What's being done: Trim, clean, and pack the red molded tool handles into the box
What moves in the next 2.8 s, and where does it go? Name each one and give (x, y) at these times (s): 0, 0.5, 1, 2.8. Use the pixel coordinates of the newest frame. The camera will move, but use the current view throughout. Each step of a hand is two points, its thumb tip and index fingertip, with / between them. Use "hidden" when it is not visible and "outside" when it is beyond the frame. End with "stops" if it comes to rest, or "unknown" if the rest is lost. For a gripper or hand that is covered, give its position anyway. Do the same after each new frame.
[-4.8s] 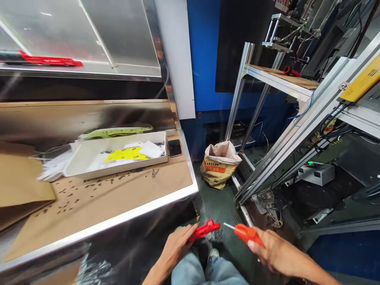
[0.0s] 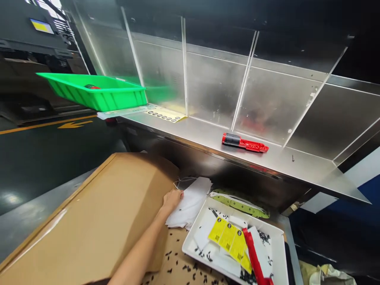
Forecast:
red and black tool handle: hidden (253, 284) outside hidden
small white packing sleeve: (185, 198) (229, 235) (246, 272) hidden
left hand: (188, 195)/(186, 193) (230, 233)/(226, 239) (250, 258)/(247, 257) unknown

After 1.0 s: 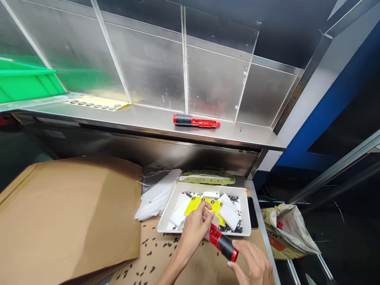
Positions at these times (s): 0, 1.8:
red and black tool handle: (221, 241) outside
small white packing sleeve: (210, 223) outside
left hand: (212, 213)/(211, 213) outside
right hand: (233, 255)/(234, 243) outside

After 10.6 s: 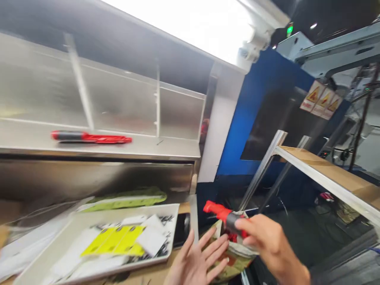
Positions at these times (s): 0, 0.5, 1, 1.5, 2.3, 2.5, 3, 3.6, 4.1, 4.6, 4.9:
red and black tool handle: (226, 217) outside outside outside outside outside outside outside outside outside outside
right hand: (248, 239)/(236, 225) outside outside outside outside outside outside outside outside outside outside

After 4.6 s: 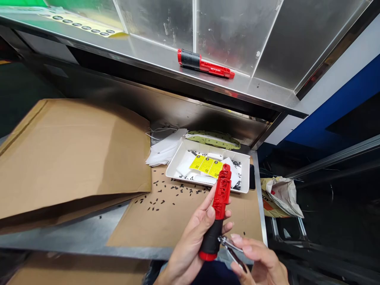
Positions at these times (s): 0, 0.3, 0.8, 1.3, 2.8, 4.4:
red and black tool handle: (218, 212) (220, 213) (221, 213) (221, 214) (225, 213) (228, 216)
metal nail clipper: (231, 249) (230, 250) (229, 249) (233, 250) (244, 253) (242, 249)
left hand: (217, 207)/(220, 188) (220, 207)/(221, 189) (224, 204)/(223, 186) (223, 205)/(227, 190) (224, 204)/(229, 194) (227, 204)/(233, 193)
right hand: (235, 265)/(242, 254) (234, 269)/(240, 257) (233, 257)/(236, 258) (237, 265)/(243, 255) (245, 264)/(251, 260) (242, 261)/(251, 255)

